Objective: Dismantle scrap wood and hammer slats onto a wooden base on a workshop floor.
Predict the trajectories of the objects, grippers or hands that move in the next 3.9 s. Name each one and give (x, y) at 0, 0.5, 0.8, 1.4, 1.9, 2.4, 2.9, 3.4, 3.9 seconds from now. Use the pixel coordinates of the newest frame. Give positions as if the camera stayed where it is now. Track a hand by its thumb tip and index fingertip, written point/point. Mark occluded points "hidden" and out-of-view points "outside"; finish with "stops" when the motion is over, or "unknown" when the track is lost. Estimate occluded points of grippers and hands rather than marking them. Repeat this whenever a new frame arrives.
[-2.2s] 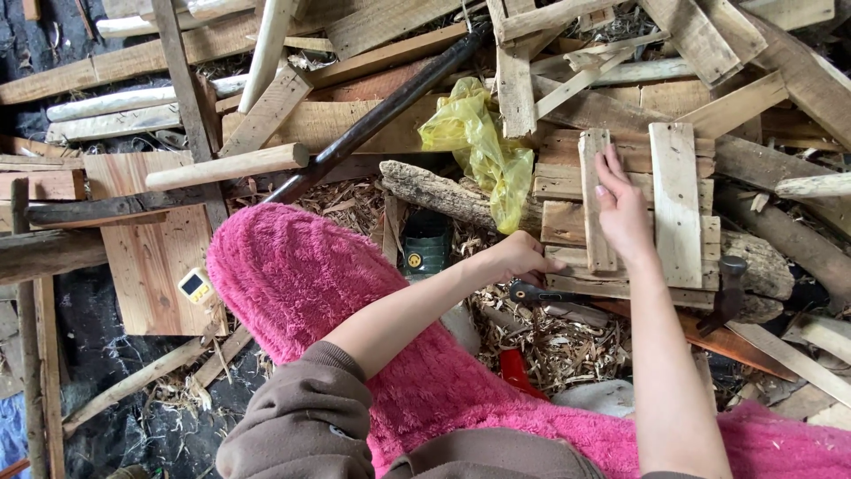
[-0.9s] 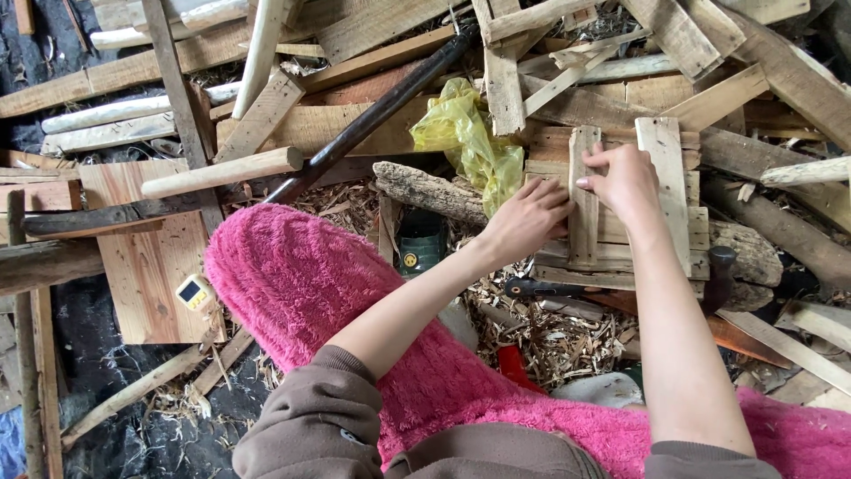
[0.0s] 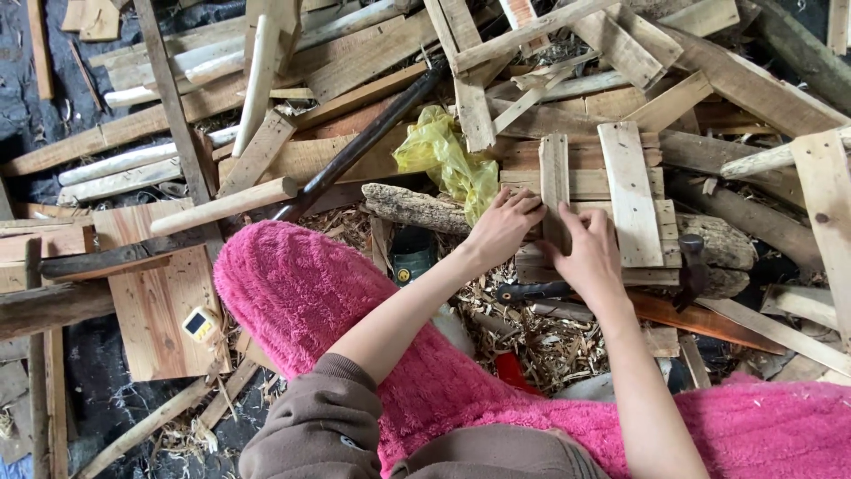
left hand: (518, 226)/(545, 210) (464, 186)/(460, 174) (425, 172)/(424, 172) (430, 168)/(427, 156) (436, 160)/(427, 156) (428, 149)/(425, 146) (423, 123)/(419, 117) (535, 190)/(544, 173) (545, 183)/(552, 172)

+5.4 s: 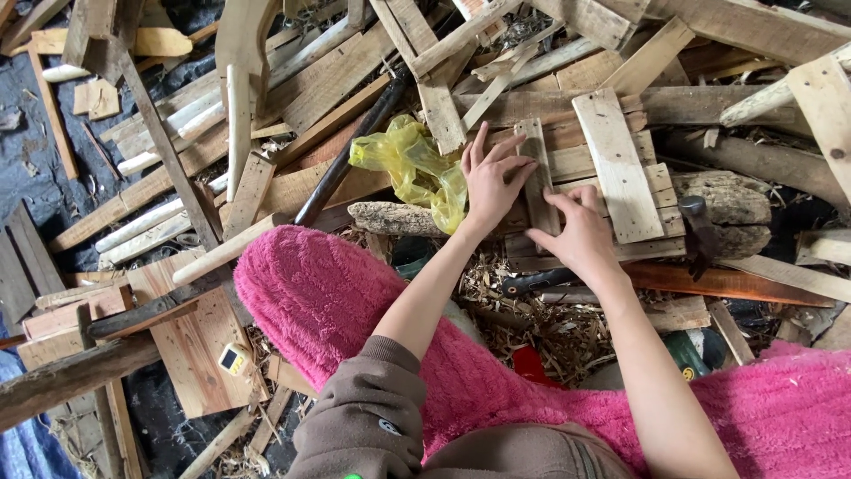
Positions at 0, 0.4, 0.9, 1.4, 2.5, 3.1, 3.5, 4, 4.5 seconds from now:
narrow wooden slat: (537, 178) (540, 189) (536, 188) (537, 186) (549, 197) (555, 199) (557, 195) (556, 192) (557, 186)
claw hammer: (652, 262) (652, 262) (649, 266) (689, 261) (725, 275) (749, 272) (622, 262) (550, 240) (547, 239)
left hand: (538, 166)/(534, 161) (535, 169)/(531, 163) (534, 169)/(529, 165) (535, 168)/(530, 164) (547, 179)/(546, 175) (556, 187)/(553, 178) (556, 173)/(551, 167) stops
right hand: (533, 232)/(547, 196) (704, 239)/(699, 231) (619, 271)/(630, 261) (668, 257)/(683, 247) (689, 251)/(716, 258) (734, 264)/(736, 252) (616, 255)/(630, 196) (560, 242)/(553, 196) (558, 236)/(555, 191)

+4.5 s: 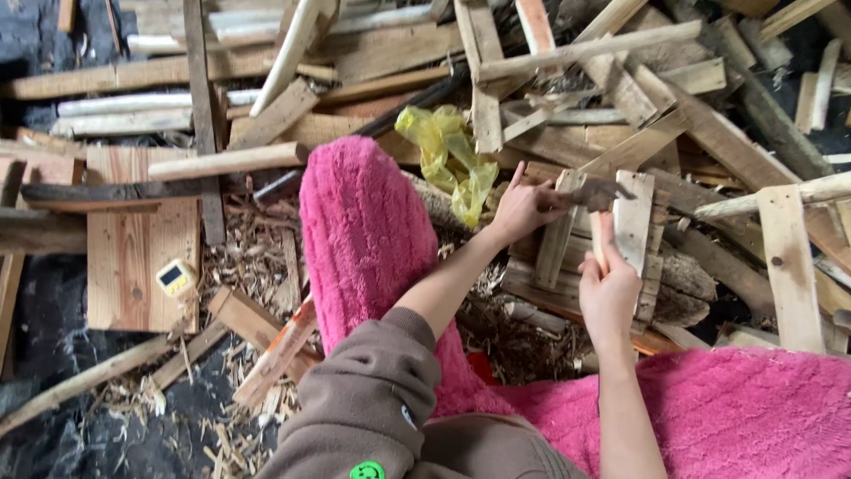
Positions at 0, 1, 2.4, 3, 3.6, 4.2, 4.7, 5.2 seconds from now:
narrow wooden slat: (557, 230) (557, 227) (557, 230) (559, 224) (562, 219) (562, 216) stops
claw hammer: (602, 250) (594, 248) (606, 252) (601, 246) (607, 236) (608, 229) (621, 223) (640, 215)
left hand: (560, 214)/(559, 209) (560, 213)/(553, 210) (562, 214)/(556, 208) (566, 235)/(571, 180) (570, 230)/(574, 173) (570, 231)/(572, 167) stops
right hand: (594, 257)/(603, 220) (588, 257)/(598, 217) (600, 255)/(610, 218) (593, 253)/(606, 212) (599, 237)/(606, 197) (594, 238)/(607, 186) (610, 221)/(614, 178) (616, 210)/(614, 179)

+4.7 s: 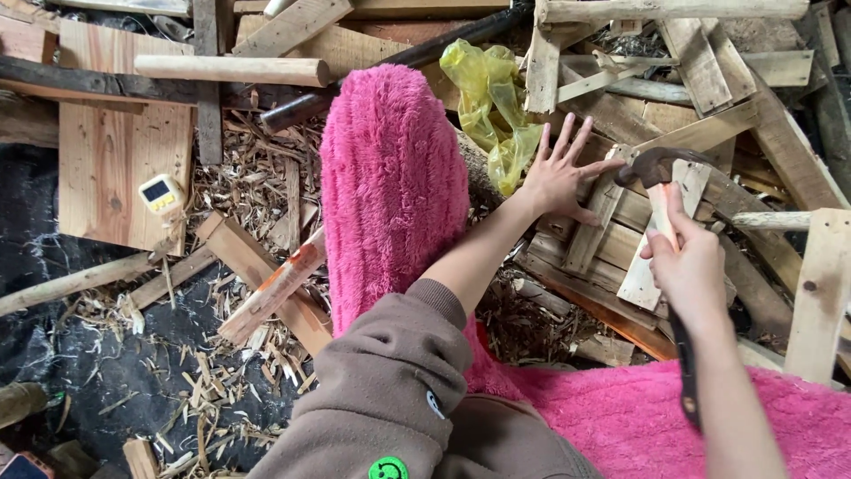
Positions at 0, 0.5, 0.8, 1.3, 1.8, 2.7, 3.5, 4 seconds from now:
narrow wooden slat: (598, 212) (597, 209) (594, 209) (592, 218) (592, 229) (606, 239) stops
claw hammer: (669, 239) (690, 234) (665, 237) (627, 255) (623, 265) (633, 269) stops
yellow plastic bag: (491, 108) (491, 108) (491, 108) (491, 108) (491, 108) (498, 121) (487, 128) (501, 125)
left hand: (599, 229)/(622, 155) (600, 228)/(623, 155) (598, 226)/(619, 154) (602, 198)/(590, 181) (589, 191)/(586, 184) (480, 108)/(485, 96) (476, 100)/(467, 94) (615, 210)/(603, 203)
right hand: (656, 236)/(673, 187) (665, 224)/(670, 186) (649, 233)/(665, 188) (624, 240)/(655, 214) (622, 252)/(650, 225) (626, 264)/(657, 231) (625, 268)/(655, 235) (633, 270)/(661, 234)

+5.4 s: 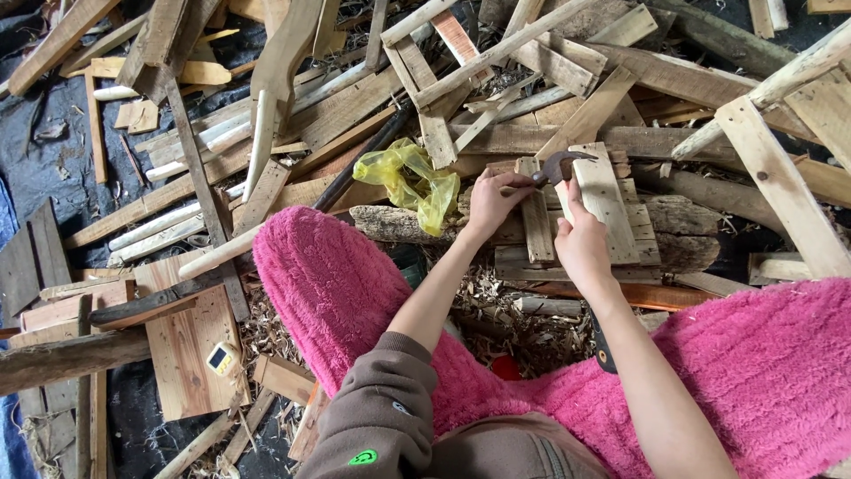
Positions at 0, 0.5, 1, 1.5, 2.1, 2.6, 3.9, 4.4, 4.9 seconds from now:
narrow wooden slat: (535, 212) (535, 211) (533, 211) (530, 211) (527, 205) (525, 202) stops
claw hammer: (570, 220) (568, 218) (567, 217) (561, 214) (551, 211) (541, 207) (540, 204) (540, 203) (550, 193)
left hand: (535, 191)/(532, 178) (536, 194)/(531, 186) (530, 194)/(525, 191) (531, 195)/(525, 194) (528, 189)/(522, 187) (527, 187)/(519, 185) (535, 208)/(518, 155) stops
right hand: (562, 222)/(571, 183) (561, 222)/(569, 182) (557, 224)/(564, 182) (556, 225)/(555, 183) (545, 219)/(538, 171) (537, 219)/(530, 176) (536, 212)/(530, 172) (538, 209)/(533, 176) (544, 205)/(534, 172)

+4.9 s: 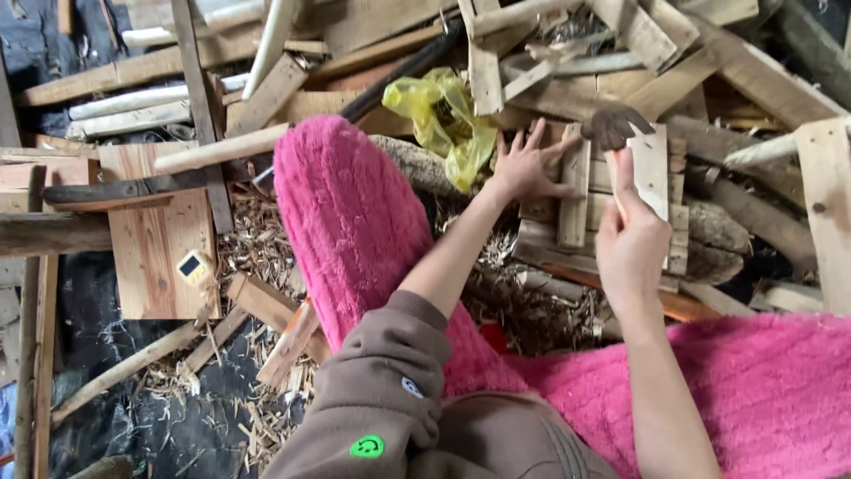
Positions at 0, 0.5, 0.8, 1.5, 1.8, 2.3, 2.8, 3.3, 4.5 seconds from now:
claw hammer: (622, 193) (606, 198) (621, 194) (619, 201) (605, 203) (623, 191) (598, 203) (599, 215) (648, 219)
left hand: (578, 198)/(577, 136) (577, 195)/(574, 133) (579, 197)/(575, 136) (578, 202)/(573, 144) (579, 199)/(570, 143) (582, 191)/(574, 134) (575, 191)/(564, 139) (575, 199)/(567, 148) (579, 175)/(575, 166)
right hand: (610, 205)/(611, 165) (598, 212)/(591, 192) (602, 198)/(597, 169) (609, 207)/(616, 159) (599, 211)/(588, 176) (605, 195)/(604, 167) (597, 215)/(587, 179) (597, 220)/(588, 192) (638, 220)/(654, 182)

